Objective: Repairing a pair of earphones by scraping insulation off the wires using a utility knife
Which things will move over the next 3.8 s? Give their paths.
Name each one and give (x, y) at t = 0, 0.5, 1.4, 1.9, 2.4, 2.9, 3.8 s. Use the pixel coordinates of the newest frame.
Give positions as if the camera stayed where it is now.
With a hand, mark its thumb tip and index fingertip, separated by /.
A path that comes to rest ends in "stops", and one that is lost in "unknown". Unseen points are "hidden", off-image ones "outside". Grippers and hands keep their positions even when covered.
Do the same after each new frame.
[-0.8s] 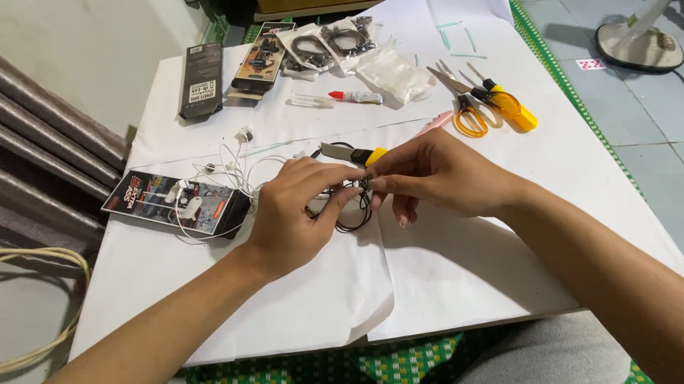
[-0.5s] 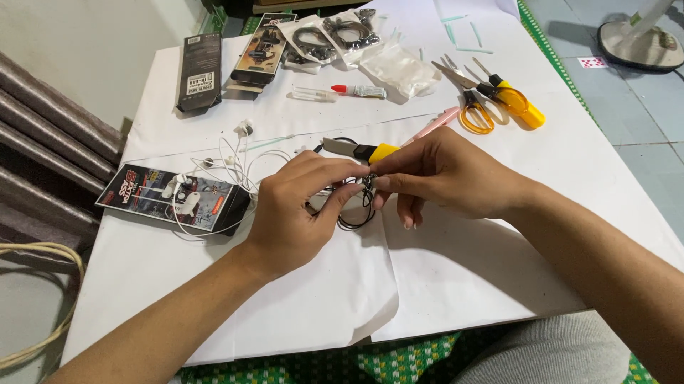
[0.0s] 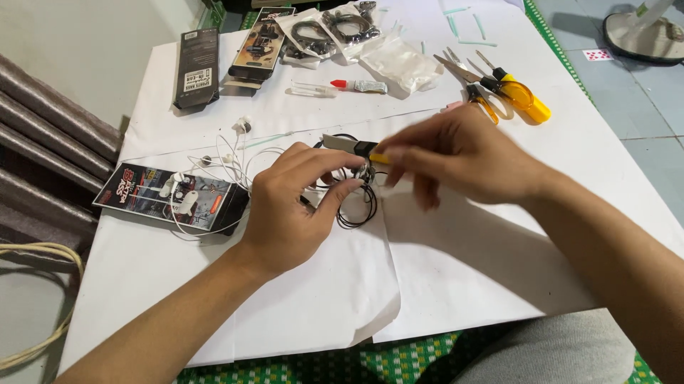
small clear-handled screwdriver: (313, 90) (313, 90) (313, 90) (313, 85) (405, 115) (403, 132) (398, 174)
left hand: (356, 186)/(362, 163) (350, 182)/(361, 158) (345, 183)/(355, 170) (338, 173)/(348, 157) (344, 176)/(350, 165) (348, 181)/(356, 172) (345, 178)/(352, 158)
right hand: (395, 163)/(375, 158) (488, 92)/(510, 76) (423, 106)/(408, 98) (335, 91)/(332, 80) (406, 119)/(393, 114) (428, 80)/(413, 103) (416, 147)/(390, 165)

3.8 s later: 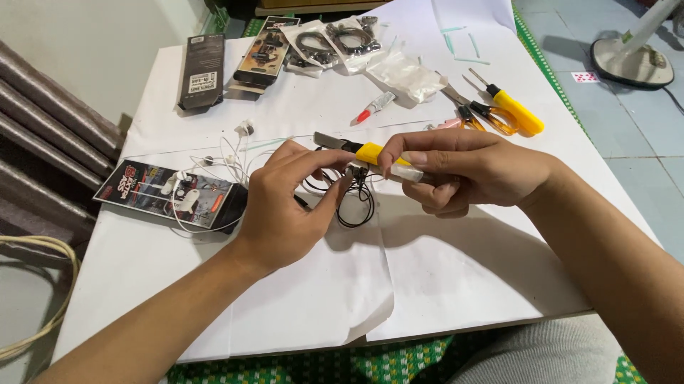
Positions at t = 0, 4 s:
black wired earphones: (354, 195) (346, 180)
left hand: (345, 178)/(354, 159) (344, 188)/(354, 176)

